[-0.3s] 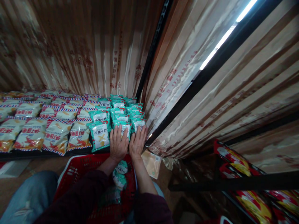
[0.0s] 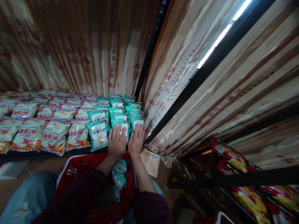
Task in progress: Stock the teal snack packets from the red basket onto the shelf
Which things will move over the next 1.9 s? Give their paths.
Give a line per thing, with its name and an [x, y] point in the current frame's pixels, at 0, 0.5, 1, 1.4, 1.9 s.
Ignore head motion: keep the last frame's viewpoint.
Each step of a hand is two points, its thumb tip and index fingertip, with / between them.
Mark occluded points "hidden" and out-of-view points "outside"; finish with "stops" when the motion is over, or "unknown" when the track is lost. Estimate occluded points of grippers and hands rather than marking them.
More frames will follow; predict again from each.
left hand: [125, 138]/[125, 128] [125, 139]/[126, 129] [124, 151]/[128, 143] [122, 153]/[124, 144] [121, 149]/[124, 140]
right hand: [133, 134]/[137, 125] [133, 135]/[139, 127] [133, 141]/[137, 131] [126, 149]/[127, 138] [124, 144]/[125, 134]

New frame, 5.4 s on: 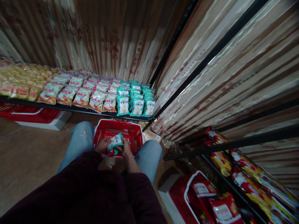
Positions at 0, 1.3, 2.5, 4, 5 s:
teal snack packet: [115, 142] [113, 139] [113, 140] [112, 136] [111, 137]

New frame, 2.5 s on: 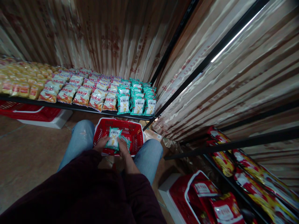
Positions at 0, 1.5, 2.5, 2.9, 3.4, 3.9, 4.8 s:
teal snack packet: [114, 139] [113, 135] [111, 136] [111, 135] [117, 133] stops
left hand: [111, 137]/[111, 139] [116, 142]/[114, 136] [111, 139]/[111, 137] [112, 137]/[112, 137] [114, 139]/[114, 137] [114, 138]/[112, 137] [117, 136]/[114, 135]

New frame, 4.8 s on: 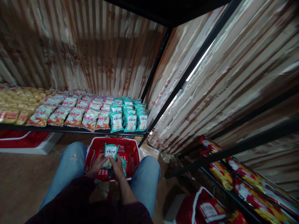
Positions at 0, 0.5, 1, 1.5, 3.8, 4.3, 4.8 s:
teal snack packet: [110, 156] [118, 151] [126, 143] [131, 135] [133, 126] stops
left hand: [110, 156]/[108, 155] [117, 153]/[114, 149] [125, 145]/[123, 142] [128, 137]/[126, 134] unknown
right hand: [111, 156]/[111, 153] [123, 150]/[119, 152] [131, 145]/[128, 145] [136, 136]/[133, 137] [134, 125]/[140, 122] stops

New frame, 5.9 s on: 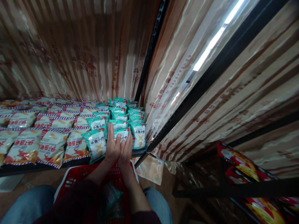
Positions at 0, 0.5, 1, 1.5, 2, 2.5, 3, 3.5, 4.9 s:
teal snack packet: [121, 138] [122, 138] [122, 139] [121, 143] [121, 144] [120, 144] [121, 142] [121, 142] [121, 138]
left hand: [119, 135]/[111, 123] [120, 137]/[112, 126] [120, 139]/[115, 127] [123, 110]/[123, 101] [127, 103]/[127, 102] [127, 105]/[126, 102] [127, 104]/[126, 102] [128, 103]/[126, 101] [114, 163]/[120, 151]
right hand: [124, 142]/[131, 133] [124, 145]/[130, 135] [125, 142]/[130, 131] [118, 143]/[128, 131] [118, 142]/[127, 130] [118, 141]/[126, 129] [121, 138]/[129, 128] [119, 141]/[130, 128] [119, 153]/[127, 141]

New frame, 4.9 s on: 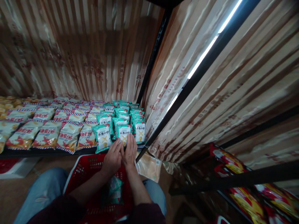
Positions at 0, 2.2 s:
teal snack packet: [115, 185] [100, 182]
left hand: [118, 152]/[124, 143] [95, 190]/[98, 183]
right hand: [123, 145]/[129, 135] [100, 183]/[104, 175]

